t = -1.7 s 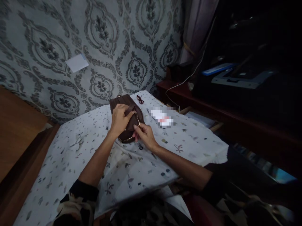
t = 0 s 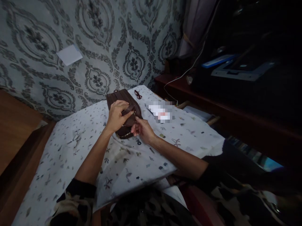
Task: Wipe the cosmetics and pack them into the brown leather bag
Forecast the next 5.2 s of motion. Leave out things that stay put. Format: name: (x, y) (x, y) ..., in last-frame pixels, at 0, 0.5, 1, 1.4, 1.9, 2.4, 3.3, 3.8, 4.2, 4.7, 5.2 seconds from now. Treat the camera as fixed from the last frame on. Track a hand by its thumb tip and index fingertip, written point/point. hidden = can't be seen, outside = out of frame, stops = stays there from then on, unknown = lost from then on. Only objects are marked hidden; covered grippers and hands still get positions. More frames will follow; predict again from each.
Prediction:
left hand: (133, 111)/(131, 111) (132, 111)/(132, 110) (132, 112)/(131, 112) (133, 114)/(132, 113) (133, 114)/(132, 115) (115, 110)/(115, 112) (116, 110)/(115, 113) (116, 109)/(115, 113) (116, 108)/(115, 114) stops
right hand: (134, 115)/(133, 129) (133, 116)/(131, 129) (132, 118)/(129, 129) (129, 120)/(129, 128) (130, 120)/(130, 128) (126, 122)/(128, 129) (119, 123)/(124, 133) (120, 124)/(123, 133) (118, 124)/(123, 134) (119, 128)/(126, 137) (122, 120)/(120, 119)

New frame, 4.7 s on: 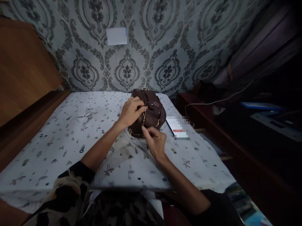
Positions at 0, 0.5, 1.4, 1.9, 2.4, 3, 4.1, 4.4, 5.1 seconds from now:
left hand: (146, 106)/(142, 112) (146, 105)/(141, 112) (147, 109)/(143, 114) (146, 111)/(142, 115) (145, 112)/(142, 117) (145, 114)/(142, 118) (161, 116)/(158, 117) (160, 117)/(157, 118) (162, 119)/(159, 120)
right hand: (143, 125)/(143, 136) (146, 119)/(144, 117) (146, 121)/(143, 113) (147, 124)/(145, 116) (145, 125)/(145, 116) (145, 124)/(145, 116) (158, 130)/(156, 120) (160, 130)/(157, 121) (163, 129)/(159, 121)

